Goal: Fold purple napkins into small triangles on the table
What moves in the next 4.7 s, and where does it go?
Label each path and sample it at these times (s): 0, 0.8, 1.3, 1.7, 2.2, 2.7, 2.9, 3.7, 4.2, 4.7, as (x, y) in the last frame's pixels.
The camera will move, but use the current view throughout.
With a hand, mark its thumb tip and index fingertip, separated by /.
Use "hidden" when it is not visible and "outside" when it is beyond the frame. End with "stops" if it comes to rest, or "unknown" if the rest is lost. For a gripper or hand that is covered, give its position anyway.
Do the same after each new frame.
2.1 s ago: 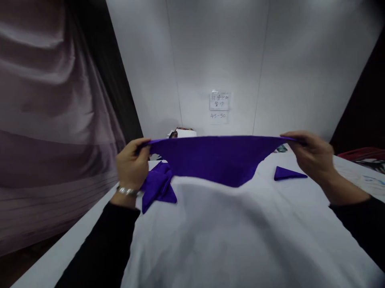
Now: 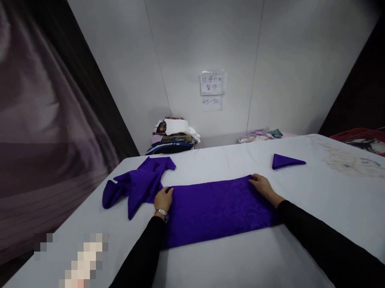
purple cloth napkin: (218, 211) (217, 209) (218, 209) (214, 208) (211, 208) (217, 210) (227, 210) (237, 225) stops
left hand: (172, 188)/(170, 188) (174, 187)/(172, 191) (174, 187)/(171, 190) (197, 206)/(194, 196) (172, 231)/(169, 215) (164, 250)/(176, 233) (179, 256)/(190, 241) (190, 221)/(186, 211) (177, 207)/(174, 207) (173, 205)/(173, 210)
right hand: (250, 180)/(249, 180) (250, 179)/(249, 175) (250, 179)/(249, 175) (230, 217)/(224, 199) (270, 219)/(266, 202) (268, 230)/(253, 222) (284, 227)/(270, 216) (240, 266)/(228, 239) unknown

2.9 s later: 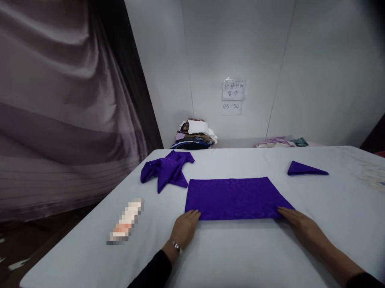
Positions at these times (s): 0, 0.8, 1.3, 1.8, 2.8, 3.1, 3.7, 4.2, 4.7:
purple cloth napkin: (235, 198) (242, 210) (242, 211) (241, 211) (231, 210) (230, 209) (227, 207) stops
left hand: (193, 222)/(202, 215) (203, 200)/(200, 193) (193, 189)/(191, 189) (190, 188)/(190, 191) (222, 224)/(218, 206) (204, 211)/(196, 198) (215, 195)/(209, 185) (202, 192)/(195, 183) (203, 210)/(198, 197)
right hand: (288, 222)/(275, 212) (240, 239)/(233, 219) unknown

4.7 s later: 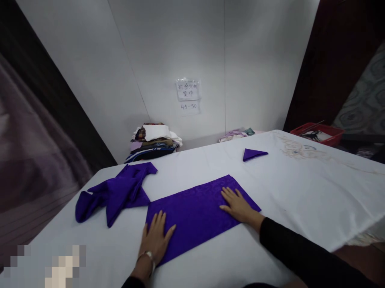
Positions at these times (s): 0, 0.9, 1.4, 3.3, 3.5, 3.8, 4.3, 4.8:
purple cloth napkin: (197, 214) (197, 215) (196, 213) (204, 237) (201, 234) (197, 224) (198, 219) (200, 218)
left hand: (172, 227)/(165, 214) (157, 235)/(153, 223) (178, 214)/(176, 202) unknown

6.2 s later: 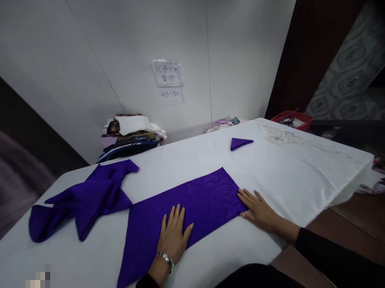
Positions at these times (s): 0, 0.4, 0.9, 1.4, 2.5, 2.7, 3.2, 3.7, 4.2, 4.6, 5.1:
purple cloth napkin: (185, 214) (191, 212) (196, 213) (197, 213) (187, 216) (190, 213) (193, 215) (192, 213) (210, 212) (213, 202) (218, 196)
right hand: (241, 215)/(236, 194) (207, 255)/(197, 221) (241, 218)/(234, 199) (242, 218)/(234, 200) (211, 237)/(202, 210) (225, 223)/(218, 202) (219, 232)/(209, 207) (200, 245)/(191, 218) (211, 192)/(201, 190) (228, 183)/(222, 189) (229, 186)/(223, 178)

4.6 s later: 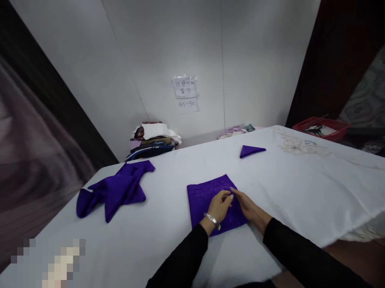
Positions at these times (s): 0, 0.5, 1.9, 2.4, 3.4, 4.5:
left hand: (232, 195)/(231, 194) (216, 216)/(213, 200) (206, 196)/(200, 187) (206, 217)/(203, 201) (216, 254)/(209, 223) (217, 258)/(207, 222)
right hand: (230, 188)/(223, 194) (231, 191)/(226, 183) unknown

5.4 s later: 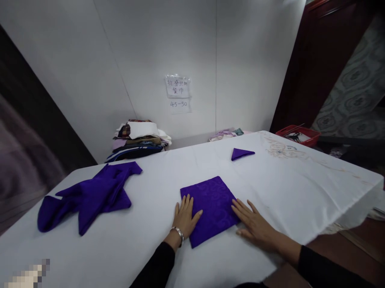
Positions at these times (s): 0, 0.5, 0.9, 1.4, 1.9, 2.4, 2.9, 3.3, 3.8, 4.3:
right hand: (239, 233)/(232, 208) (238, 240)/(230, 214) (234, 245)/(223, 217) (229, 216)/(223, 198) (219, 236)/(211, 214) (178, 214)/(174, 200) (186, 185)/(186, 177) (182, 205)/(179, 193) (182, 215)/(177, 202) (212, 178)/(211, 173)

